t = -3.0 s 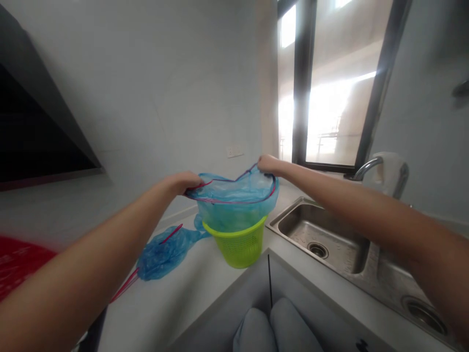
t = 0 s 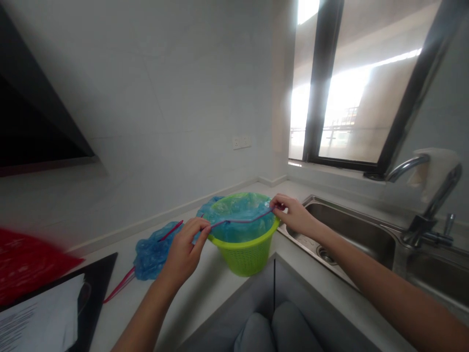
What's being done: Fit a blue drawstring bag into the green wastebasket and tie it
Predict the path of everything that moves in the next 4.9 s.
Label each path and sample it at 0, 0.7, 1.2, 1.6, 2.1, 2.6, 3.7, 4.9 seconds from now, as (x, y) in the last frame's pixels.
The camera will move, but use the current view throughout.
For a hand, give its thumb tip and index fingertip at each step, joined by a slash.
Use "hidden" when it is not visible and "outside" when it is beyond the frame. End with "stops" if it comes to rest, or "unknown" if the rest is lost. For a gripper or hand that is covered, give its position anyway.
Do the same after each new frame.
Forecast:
blue drawstring bag: (240, 219) (241, 219) (242, 220) (238, 216) (239, 216) (231, 209) (234, 208) (235, 213)
left hand: (210, 230)/(212, 234) (216, 250)/(217, 246) (213, 232)/(213, 234) unknown
right hand: (276, 211)/(273, 213) (280, 239)/(275, 235) (272, 207)/(272, 213) (272, 197)/(276, 199) (265, 196)/(270, 195) (262, 188)/(268, 192) (254, 212)/(257, 223) (266, 201)/(268, 202)

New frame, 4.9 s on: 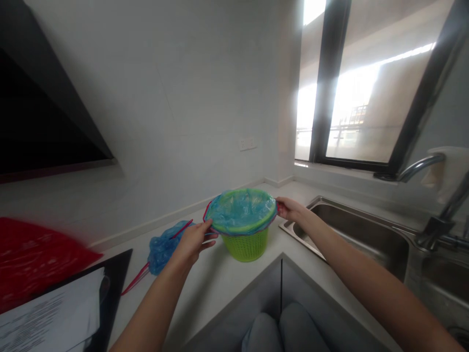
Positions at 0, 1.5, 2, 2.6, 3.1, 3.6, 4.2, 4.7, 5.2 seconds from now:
blue drawstring bag: (243, 212) (240, 212) (245, 211) (244, 213) (245, 209) (247, 209) (250, 207) (252, 208) (253, 210)
left hand: (214, 221)/(214, 226) (230, 200)/(229, 198) unknown
right hand: (273, 201)/(275, 202) (260, 223)/(263, 233) (271, 221)/(272, 228) (263, 206)/(263, 206) (276, 191)/(275, 196) (262, 193)/(264, 193) (262, 173)/(263, 179) (280, 197)/(282, 196) (283, 189)/(285, 193)

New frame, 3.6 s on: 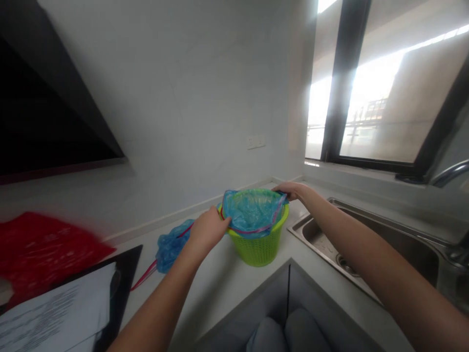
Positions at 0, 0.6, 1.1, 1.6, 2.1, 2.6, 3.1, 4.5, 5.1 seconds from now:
blue drawstring bag: (254, 211) (256, 209) (259, 210) (260, 213) (256, 204) (248, 204) (250, 203) (248, 205) (250, 208)
left hand: (227, 217)/(219, 218) (231, 211)/(226, 217) (229, 215)/(223, 214) (229, 222)/(228, 221) (209, 190)/(206, 195) (192, 184)/(189, 185) (196, 192)/(197, 180) (179, 181)/(186, 181) (198, 180)/(197, 172)
right hand: (269, 194)/(271, 194) (270, 173)/(270, 179) (289, 199)/(291, 198) (292, 192)/(295, 195) (311, 179)/(316, 184) (308, 180)/(312, 183) (314, 180)/(317, 182) unknown

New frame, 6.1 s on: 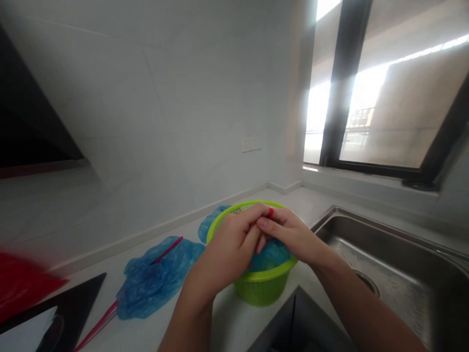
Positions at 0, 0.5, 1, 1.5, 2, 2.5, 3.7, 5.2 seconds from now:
blue drawstring bag: (269, 254) (263, 249) (269, 250) (277, 246) (277, 248) (263, 244) (260, 240) (268, 238)
left hand: (267, 222)/(272, 235) (257, 211)/(252, 201) (254, 207)/(256, 209) (277, 231)/(278, 215) (267, 221)/(272, 222) (254, 205)/(254, 203) (247, 200)/(238, 201) (232, 199)/(225, 195)
right hand: (256, 225)/(257, 246) (260, 203)/(247, 209) (261, 200)/(251, 202) (261, 198)/(269, 210) (267, 191)/(270, 218) (271, 216)/(262, 220) (270, 215)/(270, 220) (291, 197)/(276, 191)

